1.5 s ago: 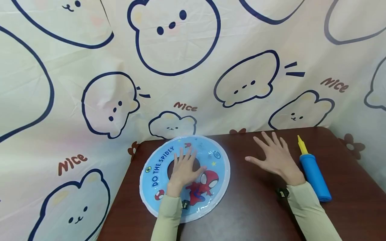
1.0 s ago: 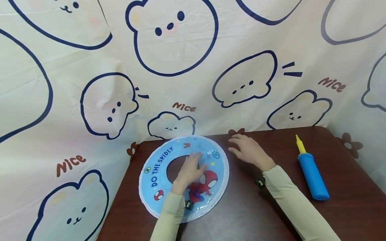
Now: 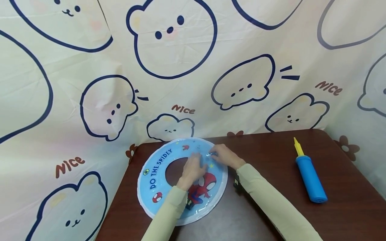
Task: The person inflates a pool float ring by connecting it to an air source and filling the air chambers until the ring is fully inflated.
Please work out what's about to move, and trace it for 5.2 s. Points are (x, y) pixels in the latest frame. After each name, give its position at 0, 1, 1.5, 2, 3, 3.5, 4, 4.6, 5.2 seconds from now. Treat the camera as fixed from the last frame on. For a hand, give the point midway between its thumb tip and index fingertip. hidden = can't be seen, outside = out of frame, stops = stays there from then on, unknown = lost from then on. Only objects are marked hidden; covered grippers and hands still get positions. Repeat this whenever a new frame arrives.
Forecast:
left hand: (200, 159) (201, 164) (203, 167) (206, 165) (205, 162) (205, 163) (205, 163) (207, 164) (209, 163)
right hand: (206, 155) (202, 160) (205, 163) (205, 164) (208, 163) (210, 161) (213, 161) (225, 157) (261, 158)

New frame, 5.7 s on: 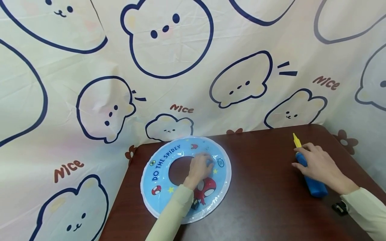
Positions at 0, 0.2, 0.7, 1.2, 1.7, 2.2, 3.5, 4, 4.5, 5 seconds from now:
blue hand pump with yellow nozzle: (309, 170) (310, 171) (314, 169) (302, 169) (279, 167) (268, 166) (257, 165) stops
right hand: (290, 157) (296, 159) (307, 164) (289, 165) (263, 166) (255, 166) (244, 168) stops

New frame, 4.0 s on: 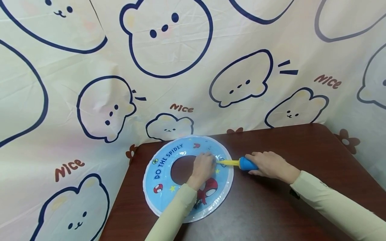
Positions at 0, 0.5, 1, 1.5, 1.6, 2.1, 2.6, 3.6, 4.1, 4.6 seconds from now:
blue hand pump with yellow nozzle: (255, 164) (255, 163) (255, 163) (253, 156) (252, 155) (252, 156) (255, 161) (251, 157) (250, 156) (249, 153)
right hand: (244, 166) (245, 165) (245, 165) (243, 159) (242, 157) (242, 159) (245, 163) (241, 159) (239, 159) (238, 157)

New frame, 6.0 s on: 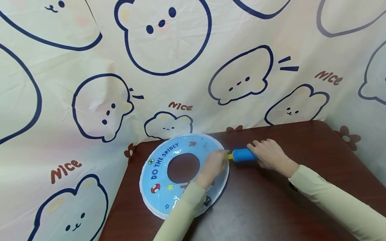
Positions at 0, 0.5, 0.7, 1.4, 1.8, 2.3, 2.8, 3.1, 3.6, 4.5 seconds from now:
blue hand pump with yellow nozzle: (249, 154) (249, 158) (248, 158) (248, 157) (249, 158) (257, 154) (279, 150) (276, 149) (259, 151) (262, 148)
right hand: (249, 154) (251, 157) (251, 157) (250, 158) (250, 157) (264, 152) (290, 147) (287, 147) (266, 148) (269, 145)

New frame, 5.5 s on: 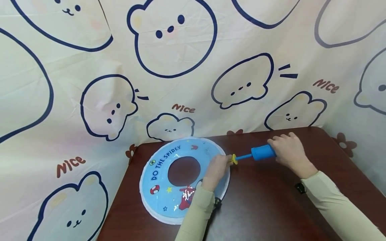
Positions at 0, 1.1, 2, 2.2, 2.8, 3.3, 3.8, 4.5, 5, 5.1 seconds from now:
blue hand pump with yellow nozzle: (262, 153) (277, 148) (249, 155) (248, 155) (273, 145) (263, 149) (246, 152) (272, 143) (258, 149) (254, 149)
right hand: (268, 150) (285, 146) (251, 153) (251, 153) (281, 141) (269, 143) (247, 147) (279, 138) (264, 142) (257, 143)

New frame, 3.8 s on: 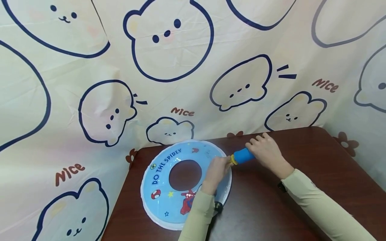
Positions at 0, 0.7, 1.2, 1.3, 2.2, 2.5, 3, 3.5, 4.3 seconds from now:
blue hand pump with yellow nozzle: (247, 154) (272, 145) (258, 151) (255, 151) (262, 148) (271, 143) (253, 150) (243, 154) (261, 147)
right hand: (248, 149) (280, 139) (264, 144) (258, 145) (268, 142) (279, 136) (255, 143) (245, 149) (268, 139)

